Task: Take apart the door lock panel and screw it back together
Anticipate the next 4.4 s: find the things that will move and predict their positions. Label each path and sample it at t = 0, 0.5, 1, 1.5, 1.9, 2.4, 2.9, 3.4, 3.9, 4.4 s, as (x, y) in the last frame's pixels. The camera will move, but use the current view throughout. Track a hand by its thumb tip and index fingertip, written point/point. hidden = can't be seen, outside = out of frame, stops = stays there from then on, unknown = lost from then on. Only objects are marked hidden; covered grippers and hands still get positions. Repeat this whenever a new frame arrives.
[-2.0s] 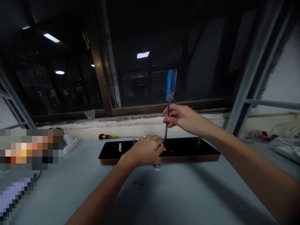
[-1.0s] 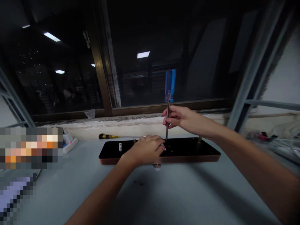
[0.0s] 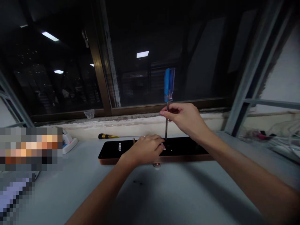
blue-handled screwdriver: (168, 100) (171, 100) (169, 100) (174, 97) (171, 100) (174, 97) (186, 87) (188, 95) (231, 106) (236, 105)
left hand: (164, 145)/(167, 143) (164, 146)/(167, 143) (164, 146)/(166, 143) (164, 146)/(166, 143) (163, 146)/(165, 143) (164, 146)/(164, 141) (165, 148)/(163, 151) (148, 179)/(147, 179) (145, 182)/(145, 181) (145, 178)/(147, 180)
right hand: (161, 112)/(163, 115) (166, 111)/(166, 109) (164, 115)/(164, 108) (167, 110)/(168, 100) (165, 114)/(167, 104) (167, 111)/(169, 100) (177, 100)/(177, 92) (180, 97)/(179, 97) (219, 106)/(218, 107) (221, 109)/(220, 108)

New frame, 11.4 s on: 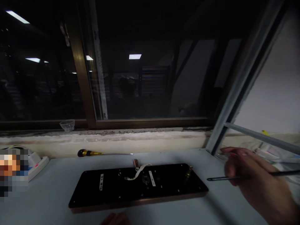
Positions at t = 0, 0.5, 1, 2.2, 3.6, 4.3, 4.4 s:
blue-handled screwdriver: (265, 175) (266, 164) (265, 165) (225, 141) (236, 140) (250, 142) (249, 143)
right hand: (238, 148)/(226, 152) (209, 156)/(199, 156) (210, 154)/(201, 157) (210, 172)/(202, 166) (221, 159)/(218, 149) (227, 161)/(231, 152) (227, 161)/(231, 153)

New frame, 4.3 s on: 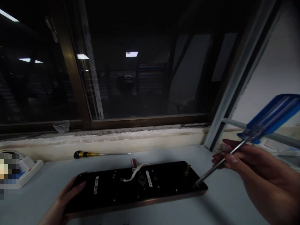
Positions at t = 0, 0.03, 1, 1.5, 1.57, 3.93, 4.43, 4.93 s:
blue-handled screwdriver: (248, 137) (248, 139) (250, 141) (250, 142) (249, 142) hidden hidden (243, 150)
left hand: (86, 178)/(86, 173) (87, 178)/(86, 173) (90, 194)/(92, 183) stops

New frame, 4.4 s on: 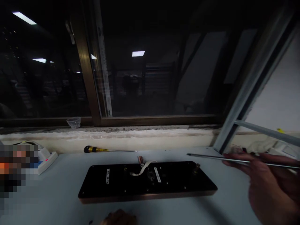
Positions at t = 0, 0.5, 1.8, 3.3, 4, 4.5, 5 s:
blue-handled screwdriver: hidden (258, 151) (216, 128) (209, 125) (231, 120) (202, 165) (206, 170)

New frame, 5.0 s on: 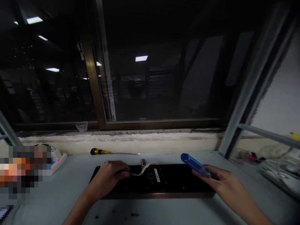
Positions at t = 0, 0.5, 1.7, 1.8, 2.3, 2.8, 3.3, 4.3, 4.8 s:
right hand: (193, 171)/(194, 176) (198, 174)/(194, 171) (200, 174)/(194, 172) (201, 175)/(194, 172) (202, 174)/(194, 171) (207, 178)/(195, 171) (202, 176)/(195, 172) (207, 182)/(196, 173) (207, 182)/(195, 172)

